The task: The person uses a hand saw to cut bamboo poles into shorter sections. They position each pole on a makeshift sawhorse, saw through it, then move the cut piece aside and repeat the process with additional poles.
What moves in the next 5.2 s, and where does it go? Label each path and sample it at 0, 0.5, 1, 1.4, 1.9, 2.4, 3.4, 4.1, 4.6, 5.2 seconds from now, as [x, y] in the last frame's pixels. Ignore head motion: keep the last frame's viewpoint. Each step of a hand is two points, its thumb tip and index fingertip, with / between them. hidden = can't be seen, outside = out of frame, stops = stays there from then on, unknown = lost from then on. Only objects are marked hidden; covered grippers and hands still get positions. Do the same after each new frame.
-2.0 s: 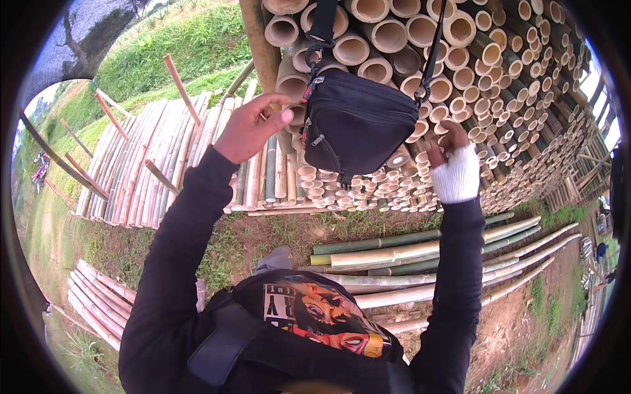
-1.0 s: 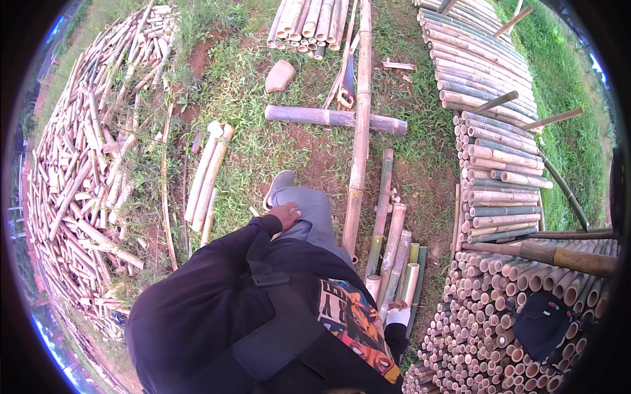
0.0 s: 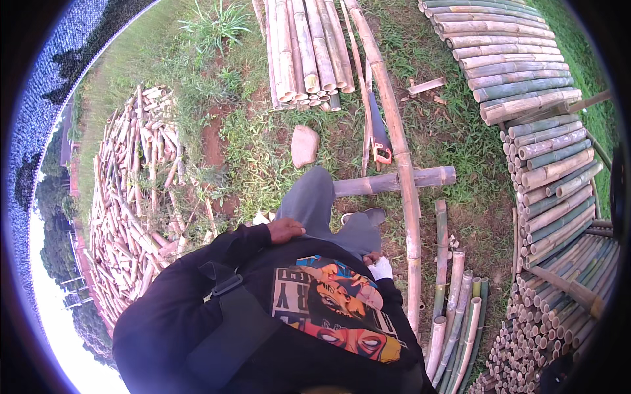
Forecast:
hand saw with orange handle: [379, 130] [379, 130] [379, 130] [379, 130] [379, 130] [380, 136] [359, 165] [375, 161] [376, 157] [390, 159]
long bamboo pole: [404, 167] [404, 167] [394, 163] [410, 163] [417, 160] [413, 166] [417, 175] [415, 169] stops
left hand: [304, 230]/[298, 239] [354, 132]/[358, 122] [381, 116]/[401, 119] [387, 116]/[407, 121] [393, 117]/[411, 118] [387, 115]/[404, 112] [392, 130]/[412, 134] [391, 135]/[410, 131] stops
right hand: [364, 259]/[365, 257] [398, 220]/[401, 222] [412, 180]/[416, 186] [414, 181]/[419, 189] [357, 171]/[363, 175] [377, 153]/[381, 155] [346, 181]/[351, 187] [361, 176]/[369, 184] [364, 173]/[373, 180] [385, 176]/[392, 182]

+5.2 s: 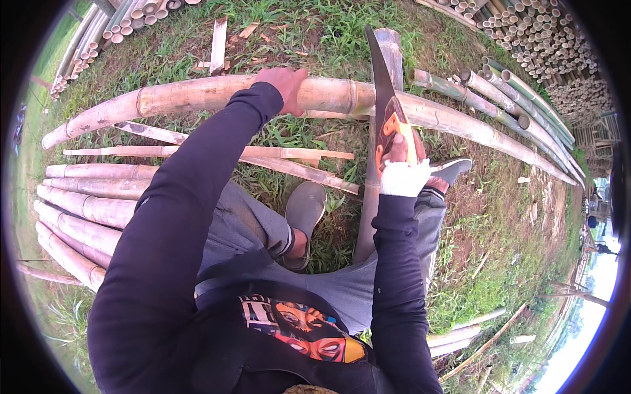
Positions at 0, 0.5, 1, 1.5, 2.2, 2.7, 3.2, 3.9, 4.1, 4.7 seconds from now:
hand saw with orange handle: [387, 106] [386, 87] [385, 123] [381, 174] [384, 124] [382, 177] [384, 194] [387, 91] [393, 154] [389, 149]
right hand: [396, 142]/[404, 133] [399, 119]/[401, 113] [399, 162]/[402, 152] [391, 242]/[398, 214] [395, 164]/[399, 156] [392, 239]/[397, 216] [390, 260]/[397, 238] [406, 115]/[408, 113] [416, 209]/[416, 207] [413, 204]/[410, 206]

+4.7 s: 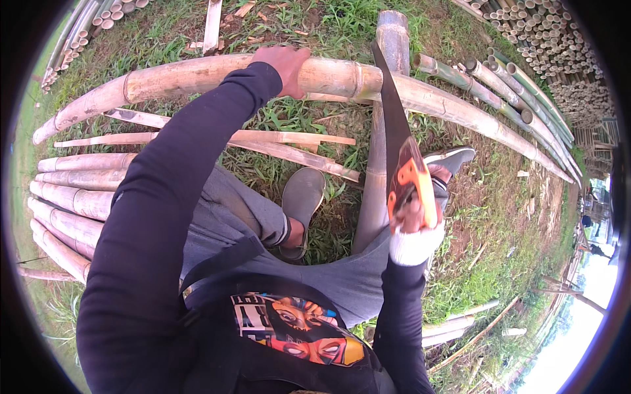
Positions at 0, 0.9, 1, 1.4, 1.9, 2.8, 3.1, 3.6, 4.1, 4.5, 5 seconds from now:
hand saw with orange handle: [399, 140] [391, 95] [392, 89] [391, 144] [388, 187] [390, 81] [386, 187] [388, 155] [388, 96] [385, 107] [388, 96]
long bamboo pole: [357, 80] [357, 80] [358, 79] [358, 80] [360, 80] [358, 80] [359, 81] [359, 81] [359, 80] [357, 80] [342, 77]
left hand: [298, 93]/[301, 56] [297, 94]/[300, 57] [296, 93]/[300, 55] [296, 95]/[300, 56] [295, 95]/[300, 55] [298, 91]/[299, 55] [296, 94]/[299, 56] [300, 91]/[298, 57] [296, 93]/[300, 54] [298, 92]/[300, 55] [235, 31]/[225, 26]
right hand: [420, 198]/[416, 198] [403, 143]/[405, 143] [402, 119]/[402, 121] [396, 199]/[400, 200] [385, 246]/[387, 247] [390, 109]/[394, 108] [382, 248]/[386, 246] [389, 212]/[389, 219] [386, 133]/[388, 134] [386, 151]/[389, 152] [388, 118]/[391, 118]

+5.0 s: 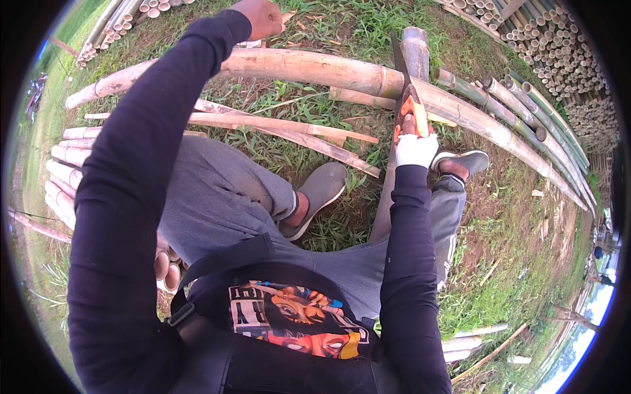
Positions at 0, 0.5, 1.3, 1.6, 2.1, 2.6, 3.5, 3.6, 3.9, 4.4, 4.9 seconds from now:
hand saw with orange handle: [408, 97] [407, 95] [408, 144] [407, 127] [408, 94] [407, 91] [401, 181] [401, 177] [406, 96] [405, 102] [401, 133]
long bamboo pole: [370, 78] [377, 83] [380, 84] stops
left hand: [282, 28]/[273, 24] [210, 64]/[220, 78] [217, 54]/[223, 58] [216, 53]/[222, 57] [214, 52]/[221, 56] [214, 53]/[220, 56] stops
right hand: [408, 115]/[411, 117] [410, 118]/[420, 111] [415, 180]/[418, 184] [409, 168]/[413, 173] [408, 125]/[410, 127] [406, 122]/[409, 126] [395, 222]/[400, 226] [395, 220]/[399, 224] [402, 129]/[405, 132] [399, 138]/[407, 138] [397, 172]/[403, 173]

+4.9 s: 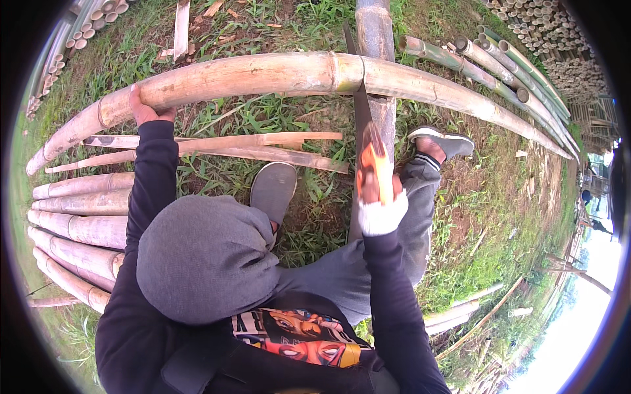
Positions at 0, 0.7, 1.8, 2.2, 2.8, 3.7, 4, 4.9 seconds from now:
hand saw with orange handle: [367, 133] [369, 88] [365, 114] [367, 184] [365, 166] [289, 92] stops
long bamboo pole: [337, 73] [335, 72] [447, 97] stops
short thick bamboo section: hidden hidden [220, 85] [220, 86] [212, 86] [143, 148] [113, 163] [48, 295]
left hand: [135, 85]/[145, 84] [136, 88]/[147, 84] [145, 92]/[157, 89] [145, 93]/[157, 90] [146, 94]/[157, 91] [131, 128]/[148, 119] [112, 137]/[126, 128] [42, 218]/[50, 199]
right hand: [367, 182]/[374, 180] [362, 135]/[369, 133] [363, 159]/[368, 163] [365, 235]/[370, 236] [363, 207]/[368, 209] [362, 111]/[362, 113] [338, 128]/[342, 116] [117, 217]/[101, 116]

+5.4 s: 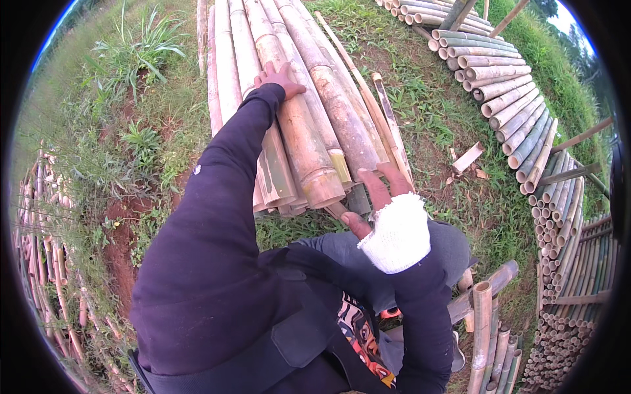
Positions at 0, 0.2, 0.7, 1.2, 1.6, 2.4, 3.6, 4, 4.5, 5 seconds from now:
hand saw with orange handle: [390, 314] [390, 314] [413, 284] [399, 278] [412, 279] hidden [450, 283] stops
long bamboo pole: [481, 335] [481, 335] [481, 335] [486, 367] [487, 363] [491, 279] [445, 213] stops
short thick bamboo section: [291, 108] [286, 105] [397, 112] stops
long thin bamboo strip: [367, 94] [367, 94] [367, 94] [367, 94] [367, 94] [367, 94] [407, 159] [405, 161] [410, 194] [407, 186]
left hand: [302, 82]/[283, 59] [292, 84]/[277, 63] [411, 117]/[423, 103] [469, 320]/[491, 314] [473, 306]/[494, 302] [448, 146]/[445, 135] [409, 209]/[416, 195] [401, 211]/[409, 206] [404, 198]/[413, 192] [392, 155]/[401, 161]
right hand: [356, 215]/[373, 170] [459, 264]/[486, 247] [392, 311]/[395, 311] [372, 302]/[374, 300] [377, 302]/[379, 300] [510, 293]/[509, 267] [411, 265]/[430, 256] [410, 267]/[424, 262] [417, 260]/[418, 260] [421, 265]/[425, 265]

